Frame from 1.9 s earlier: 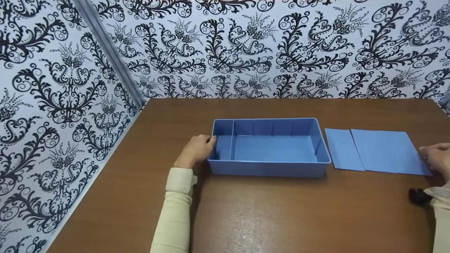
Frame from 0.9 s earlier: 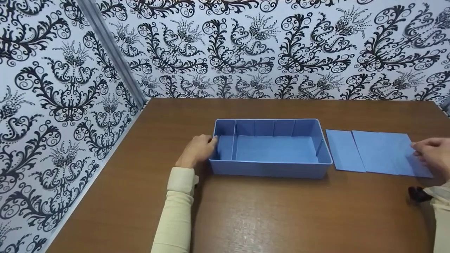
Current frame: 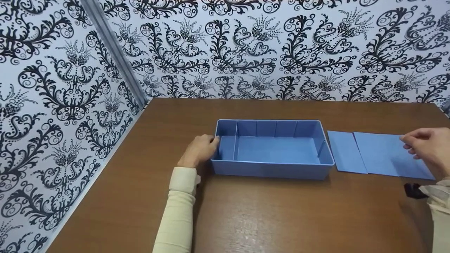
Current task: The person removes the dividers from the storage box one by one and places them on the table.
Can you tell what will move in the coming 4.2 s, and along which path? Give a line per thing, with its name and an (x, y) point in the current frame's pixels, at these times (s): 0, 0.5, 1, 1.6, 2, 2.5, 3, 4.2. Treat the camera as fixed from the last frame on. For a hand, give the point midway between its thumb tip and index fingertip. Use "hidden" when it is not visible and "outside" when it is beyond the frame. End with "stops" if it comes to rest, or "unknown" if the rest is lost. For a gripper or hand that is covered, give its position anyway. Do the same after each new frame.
right hand: (401, 142) (388, 135) (361, 129) (311, 126) (281, 132) (261, 134) (249, 135) (237, 143)

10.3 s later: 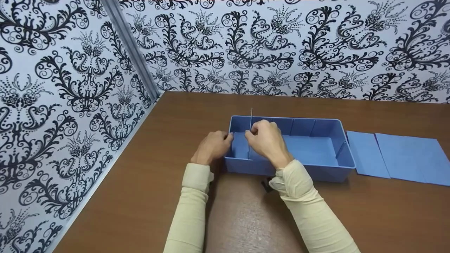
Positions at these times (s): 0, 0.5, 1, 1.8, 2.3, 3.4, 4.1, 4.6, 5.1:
blue plastic divider: (250, 131) (250, 131) (250, 130) (252, 128) (255, 125) (261, 131) (258, 129) (266, 126) (285, 128)
right hand: (250, 138) (249, 137) (252, 136) (255, 131) (258, 125) (264, 122) (264, 118) (275, 120) (297, 129)

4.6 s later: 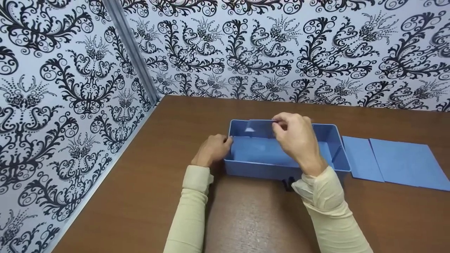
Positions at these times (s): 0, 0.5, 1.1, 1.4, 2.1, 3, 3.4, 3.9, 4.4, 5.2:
blue plastic divider: (266, 129) (284, 131) (313, 143) (327, 151) (356, 168) (380, 179) (382, 182) (375, 190) (374, 192) (377, 193)
right hand: (274, 124) (295, 133) (326, 146) (339, 155) (368, 172) (395, 187) (398, 191) (388, 199) (385, 202) (388, 210)

